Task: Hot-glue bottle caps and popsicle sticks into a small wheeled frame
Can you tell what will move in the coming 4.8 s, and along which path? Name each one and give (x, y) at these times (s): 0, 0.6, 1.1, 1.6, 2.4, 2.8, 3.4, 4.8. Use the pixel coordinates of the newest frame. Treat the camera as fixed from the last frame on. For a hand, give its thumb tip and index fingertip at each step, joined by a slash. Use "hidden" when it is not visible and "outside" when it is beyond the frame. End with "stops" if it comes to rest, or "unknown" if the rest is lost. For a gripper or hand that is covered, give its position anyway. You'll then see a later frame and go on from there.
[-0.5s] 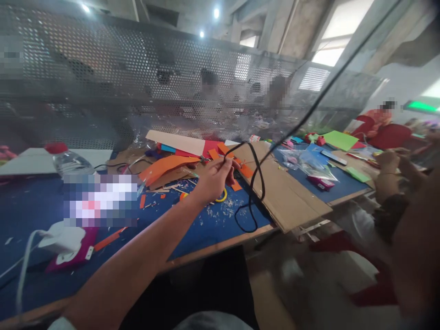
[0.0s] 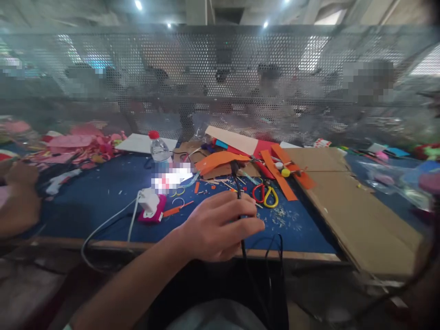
pink hot glue gun: hidden (308, 180) (277, 196) (274, 207) stops
left hand: (243, 228)/(265, 230) (188, 191)/(211, 190) (240, 242)/(246, 241) (229, 256)/(231, 255) (123, 231)/(132, 224) (137, 225)/(143, 213) (132, 221)/(139, 213) (134, 222)/(145, 218)

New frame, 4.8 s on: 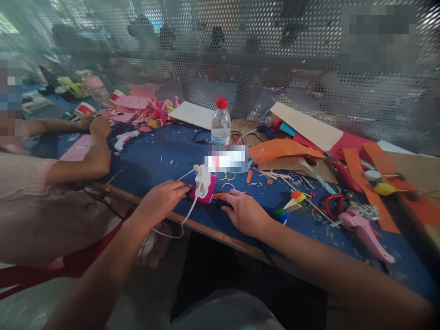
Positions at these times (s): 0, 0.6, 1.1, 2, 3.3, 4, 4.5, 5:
pink hot glue gun: (362, 229) (362, 229) (362, 229) (362, 229) (362, 229) (377, 242) (359, 219) (425, 206)
left hand: (184, 193)/(192, 191) (185, 192)/(192, 190) (187, 193)/(191, 189) (189, 193)/(193, 190) (175, 186)/(187, 181) (381, 296)/(373, 282) (324, 185)/(324, 183) (312, 178)/(311, 175)
right hand: (223, 206)/(219, 202) (224, 206)/(221, 207) (220, 205)/(217, 204) (218, 203)/(213, 202) (221, 208)/(215, 197) (340, 213)/(338, 207) (350, 222)/(359, 193) (424, 221)/(424, 197)

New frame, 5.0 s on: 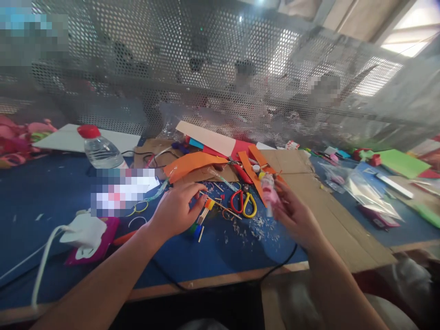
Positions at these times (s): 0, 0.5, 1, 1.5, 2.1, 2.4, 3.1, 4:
pink hot glue gun: (270, 192) (242, 172) (237, 179) (231, 186) (237, 191) (232, 192) (227, 210) (225, 216)
bottle cap and stick wheeled frame: (203, 215) (205, 212) (197, 205) (191, 196) (193, 200) (185, 197) (181, 195) (188, 198)
left hand: (205, 195)/(208, 191) (214, 222)/(205, 202) (192, 216)/(191, 213) (188, 205)/(188, 198) (186, 194)/(186, 205) (184, 194)/(187, 199) (186, 207)/(191, 203) (189, 210)/(191, 215)
right hand: (271, 204)/(270, 186) (239, 190)/(234, 174) (235, 198)/(231, 184) (233, 205)/(225, 194) (237, 203)/(231, 199) (229, 202)/(228, 200) (226, 221)/(212, 215) (224, 228)/(221, 225)

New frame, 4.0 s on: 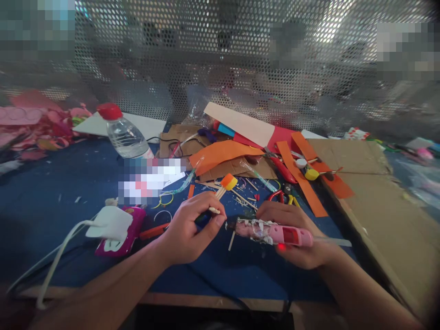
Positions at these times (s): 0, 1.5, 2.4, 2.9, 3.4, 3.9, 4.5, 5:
pink hot glue gun: (274, 234) (273, 228) (271, 231) (273, 228) (273, 227) (274, 224) (275, 222) (272, 227)
left hand: (223, 215)/(225, 223) (220, 217)/(225, 219) (223, 219)/(225, 225) (216, 205)/(216, 216) (215, 206)/(221, 211) (217, 218)/(233, 214) (214, 213)/(222, 214) (223, 220)/(229, 221)
right hand: (274, 252)/(265, 242) (270, 243)/(265, 237) (269, 248)/(264, 240) (271, 245)/(264, 239) (270, 243)/(262, 236) unknown

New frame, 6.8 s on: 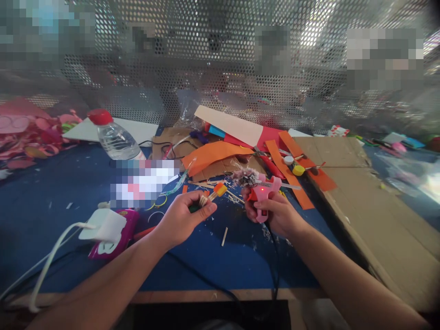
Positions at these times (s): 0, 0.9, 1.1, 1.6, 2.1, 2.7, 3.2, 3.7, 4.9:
pink hot glue gun: (260, 192) (259, 192) (261, 193) (260, 195) (261, 196) (277, 190) (286, 187) (271, 186) (312, 201)
bottle cap and stick wheeled frame: (208, 198) (205, 194) (208, 196) (214, 204) stops
left hand: (219, 204)/(208, 213) (214, 198)/(215, 205) (217, 202)/(218, 208) (215, 213)/(217, 208) (216, 213)/(217, 209) (216, 211)/(217, 209) stops
right hand: (254, 204)/(246, 195) (256, 209)/(249, 197) (253, 201)/(250, 201) (251, 196)/(246, 207) (261, 190)/(251, 202) (289, 170)/(266, 199) (310, 168)/(279, 207) (272, 193)/(261, 201) (313, 198)/(297, 226)

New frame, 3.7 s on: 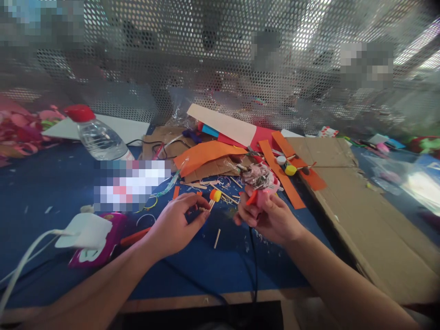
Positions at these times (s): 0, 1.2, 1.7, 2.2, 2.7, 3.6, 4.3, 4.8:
pink hot glue gun: (263, 188) (303, 203) (304, 204) (307, 204) (305, 212) (259, 184) (254, 190) (253, 192)
right hand: (264, 195)/(253, 203) (304, 200)/(289, 228) (313, 205)/(295, 229) (303, 203)/(298, 231) (297, 230)/(287, 241) (249, 202)/(250, 198) (246, 214)/(246, 214) (245, 215)/(244, 214)

